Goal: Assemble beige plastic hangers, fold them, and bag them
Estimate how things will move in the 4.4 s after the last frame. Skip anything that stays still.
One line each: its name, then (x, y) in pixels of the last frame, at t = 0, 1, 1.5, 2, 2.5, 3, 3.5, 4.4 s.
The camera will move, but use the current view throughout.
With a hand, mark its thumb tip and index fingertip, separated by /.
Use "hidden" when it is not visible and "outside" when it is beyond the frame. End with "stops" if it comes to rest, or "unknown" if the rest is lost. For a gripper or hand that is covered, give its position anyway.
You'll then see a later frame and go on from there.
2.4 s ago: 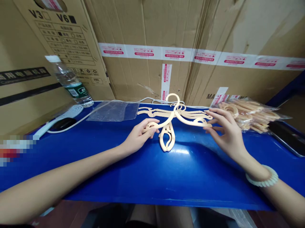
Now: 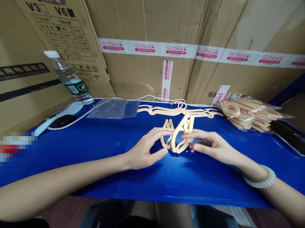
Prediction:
left hand: (167, 149)/(176, 135) (167, 157)/(172, 147) (168, 157)/(173, 141) (159, 140)/(166, 133) (161, 153)/(170, 142) (162, 151)/(172, 140) (159, 132)/(162, 129) (157, 132)/(161, 130)
right hand: (192, 145)/(182, 137) (188, 152)/(176, 144) (188, 148)/(178, 139) (196, 141)/(186, 131) (193, 147)/(184, 138) (194, 146)/(184, 137) (200, 135)/(194, 130) (204, 127)/(202, 113)

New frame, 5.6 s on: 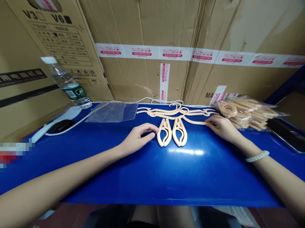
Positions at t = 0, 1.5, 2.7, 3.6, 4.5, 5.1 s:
beige plastic folding hanger: (180, 115) (177, 113) (175, 112) (178, 142) (173, 143) (177, 138)
left hand: (156, 133)/(159, 132) (157, 131)/(157, 115) (154, 129)/(158, 121) (160, 132)/(158, 121) (163, 139)/(158, 135) (164, 147)/(173, 132)
right hand: (206, 123)/(206, 124) (206, 127)/(200, 125) (206, 123)/(203, 116) (200, 127)/(198, 115) (188, 147)/(176, 139) (188, 147)/(178, 136)

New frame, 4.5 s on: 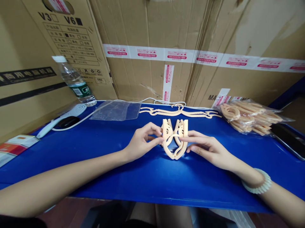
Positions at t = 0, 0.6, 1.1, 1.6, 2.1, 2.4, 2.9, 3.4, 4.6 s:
beige plastic folding hanger: (167, 132) (167, 132) (167, 132) (167, 132) (165, 131) (163, 130) stops
beige plastic folding hanger: (181, 132) (181, 132) (181, 132) (181, 132) (180, 133) (177, 132) (175, 131) stops
beige plastic folding hanger: (175, 143) (178, 139) (178, 140) (193, 132) (194, 135) (191, 134) stops
left hand: (165, 139)/(160, 135) (166, 147)/(175, 133) (165, 148)/(177, 135) (160, 147)/(175, 132) (168, 163)/(179, 145) (168, 162)/(177, 143) (168, 160)/(175, 143) (168, 158)/(174, 143) (156, 139)/(164, 131)
right hand: (190, 148)/(178, 140) (190, 148)/(180, 137) (191, 150)/(180, 139) (199, 135)/(191, 128) (196, 148)/(190, 131) (194, 147)/(187, 131) (192, 146)/(186, 130) (193, 149)/(186, 132) (195, 150)/(187, 134)

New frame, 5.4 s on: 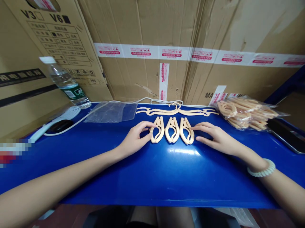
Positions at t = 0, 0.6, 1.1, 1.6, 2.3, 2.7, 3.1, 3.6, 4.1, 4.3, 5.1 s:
beige plastic folding hanger: (178, 110) (178, 110) (178, 110) (178, 111) (178, 111) (180, 112) (184, 111) (198, 93) (177, 113) (173, 116) (172, 115)
left hand: (154, 133)/(157, 127) (151, 130)/(154, 127) (152, 131)/(155, 128) (152, 131)/(156, 129) (151, 132)/(155, 131) (151, 132)/(155, 131) (151, 132)/(155, 131) (150, 126)/(150, 114) (155, 132)/(157, 117) (154, 132)/(161, 125) (154, 129)/(158, 121)
right hand: (197, 138)/(188, 130) (199, 131)/(194, 124) (199, 124)/(200, 111) (199, 124)/(199, 114) (204, 122)/(200, 118) (204, 122)/(201, 119) (205, 121)/(206, 122) (216, 116)/(217, 114) (207, 127)/(203, 124) (204, 130)/(196, 125) (207, 126)/(198, 117)

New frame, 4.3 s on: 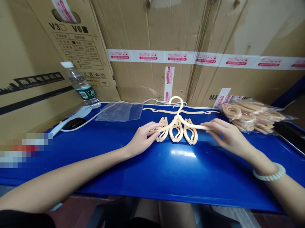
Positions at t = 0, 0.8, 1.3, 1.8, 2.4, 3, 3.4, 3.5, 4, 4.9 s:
beige plastic folding hanger: (178, 117) (177, 116) (179, 120) (179, 139) (177, 139) (181, 134) stops
left hand: (160, 131)/(166, 125) (159, 129)/(163, 121) (160, 129)/(160, 121) (162, 131)/(158, 119) (166, 137)/(159, 129) (166, 142)/(176, 132) (167, 144)/(177, 133) (167, 145)/(178, 134) (169, 145)/(177, 132) (170, 153)/(178, 128)
right hand: (207, 131)/(200, 126) (210, 127)/(201, 118) (209, 124)/(205, 119) (207, 125)/(206, 119) (190, 150)/(180, 139) (192, 145)/(184, 131) (191, 144)/(184, 130) (191, 145)/(183, 130) (192, 149)/(182, 133) (194, 152)/(181, 134)

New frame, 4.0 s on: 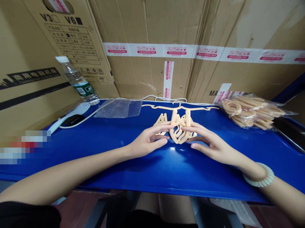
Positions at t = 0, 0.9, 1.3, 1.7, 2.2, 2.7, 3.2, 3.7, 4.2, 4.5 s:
beige plastic folding hanger: (177, 125) (177, 125) (177, 125) (177, 125) (176, 125) (176, 125) (175, 125) (173, 124) (171, 123) (171, 123)
beige plastic folding hanger: (190, 127) (190, 127) (190, 127) (190, 127) (190, 127) (190, 126) (190, 127) (186, 125) stops
beige plastic folding hanger: (180, 128) (180, 129) (208, 123) (206, 129) (205, 129) (204, 128) (203, 128) (199, 125) stops
left hand: (168, 140)/(176, 128) (169, 149)/(177, 123) (164, 140)/(172, 123) (170, 157)/(175, 136) (170, 156)/(176, 135) (169, 150)/(174, 133) (169, 155)/(177, 136) unknown
right hand: (192, 144)/(182, 128) (193, 147)/(181, 130) (208, 131)/(201, 116) (207, 143)/(198, 122) (204, 142)/(199, 121) (204, 142)/(200, 119) (200, 143)/(191, 128) (193, 137)/(185, 128) (195, 133)/(190, 120) (201, 123)/(198, 118)

